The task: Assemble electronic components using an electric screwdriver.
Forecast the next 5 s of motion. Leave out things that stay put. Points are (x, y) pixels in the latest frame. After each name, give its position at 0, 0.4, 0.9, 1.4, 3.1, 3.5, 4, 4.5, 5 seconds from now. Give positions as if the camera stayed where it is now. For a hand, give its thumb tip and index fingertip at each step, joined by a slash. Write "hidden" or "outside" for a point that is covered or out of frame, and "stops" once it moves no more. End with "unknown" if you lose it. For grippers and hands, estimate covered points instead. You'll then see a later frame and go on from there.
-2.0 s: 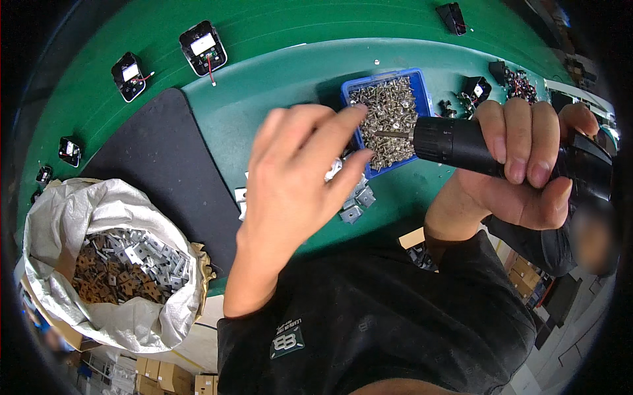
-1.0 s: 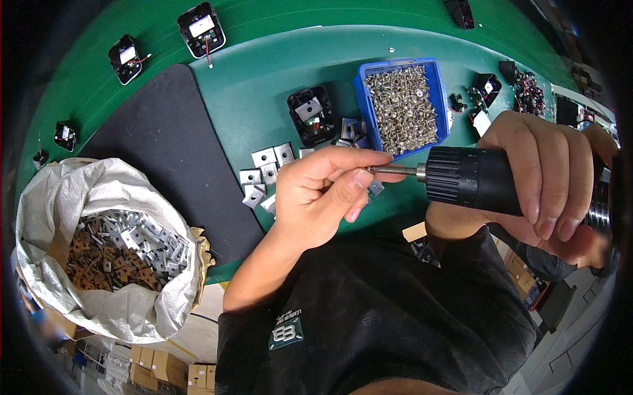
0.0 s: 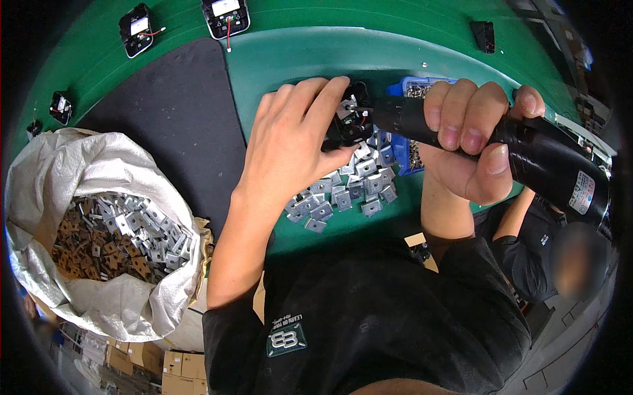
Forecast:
black electric screwdriver: (494, 140) (482, 142) (537, 158) (541, 133) (560, 151) (555, 154) (537, 159) (539, 175) (543, 173)
black plastic housing with wires: (349, 116) (349, 115) (344, 50) (278, 7) stops
black plastic housing with wires: (483, 36) (483, 36) (483, 36) (483, 36) (470, 25) (466, 20) (325, 107) (328, 102) (328, 102)
square metal plate with hole: hidden hidden hidden hidden (472, 17) (471, 10) (333, 102) (328, 95) (321, 93)
left hand: (344, 147)/(343, 81) (347, 146)/(344, 81) (334, 78)/(342, 17) (343, 63)/(351, 16) (461, 7)/(456, 4) (461, 4)/outside (325, 109)/(316, 95) (313, 101)/(309, 88) (316, 87)/(317, 54)
right hand: (493, 176)/(532, 97) (465, 169)/(506, 128) (559, 211)/(598, 175) (525, 128)/(551, 82) (537, 200)/(562, 133) (539, 192)/(563, 122) (549, 191)/(564, 123) (549, 210)/(569, 149) (561, 211)/(582, 156)

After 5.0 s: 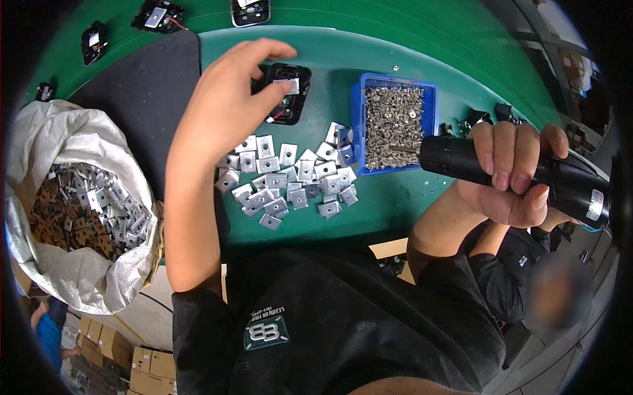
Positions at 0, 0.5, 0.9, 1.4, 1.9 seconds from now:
black electric screwdriver: (514, 173) (519, 187) (519, 193) (504, 182) (405, 105)
black plastic housing with wires: (286, 94) (286, 94) (286, 94) (286, 94) (298, 99)
small silver screw: hidden (392, 156) (395, 158) (369, 137) (262, 83)
left hand: (284, 82)/(289, 50) (385, 169)/(386, 145) (394, 170)/(388, 152) (296, 146)/(307, 38) (288, 130)/(298, 64)
right hand: (537, 215)/(562, 153) (549, 243)/(581, 183) (545, 254)/(582, 196) (531, 238)/(569, 183) (427, 149)/(477, 57)

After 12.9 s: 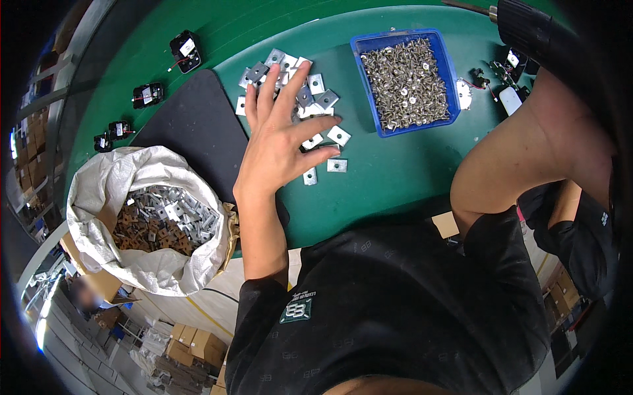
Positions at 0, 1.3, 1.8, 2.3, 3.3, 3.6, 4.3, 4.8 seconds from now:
left hand: (333, 151)/(332, 118) (345, 150)/(341, 137) (340, 143)/(337, 127) (334, 147)/(327, 101) (326, 145)/(326, 102) (334, 139)/(329, 96) (343, 153)/(326, 94) (337, 159)/(332, 99)

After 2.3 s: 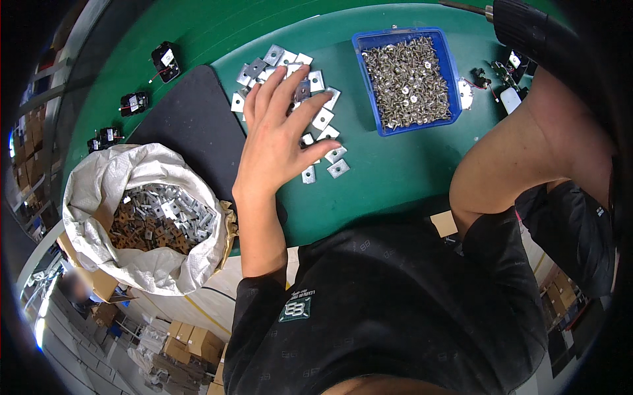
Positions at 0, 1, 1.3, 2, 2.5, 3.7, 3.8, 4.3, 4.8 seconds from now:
left hand: (333, 145)/(326, 98) (325, 142)/(325, 99) (332, 136)/(328, 92) (342, 150)/(325, 90) (335, 156)/(331, 95) (344, 154)/(324, 88) (352, 149)/(332, 88) (348, 143)/(333, 90) (348, 140)/(329, 86)

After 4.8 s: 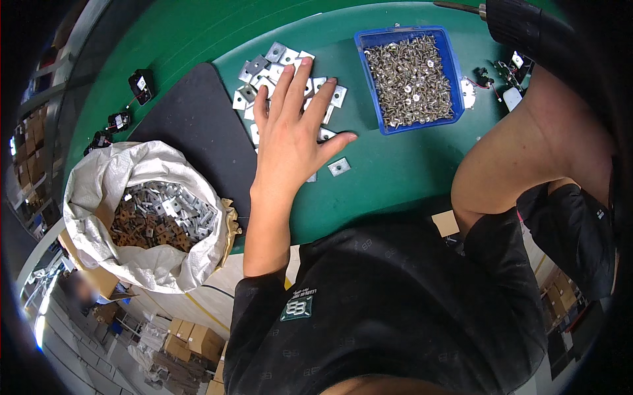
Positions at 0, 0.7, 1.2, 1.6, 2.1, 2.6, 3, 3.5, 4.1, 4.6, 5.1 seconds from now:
black electric screwdriver: (557, 45) hidden hidden hidden hidden hidden hidden hidden hidden hidden (544, 38)
black plastic housing with wires: hidden hidden hidden hidden hidden outside outside outside outside outside (335, 51)
square metal plate with hole: hidden hidden hidden hidden hidden (300, 94) (302, 94) (320, 5) outside outside (336, 46)
left hand: (350, 139)/(331, 85) (348, 136)/(339, 92) (349, 126)/(322, 51) (335, 107)/(318, 61) (321, 99)/(313, 78) (303, 101)/(299, 84) (303, 100)/(294, 93) (315, 14)/(307, 6) outside outside (327, 45)/(322, 28)

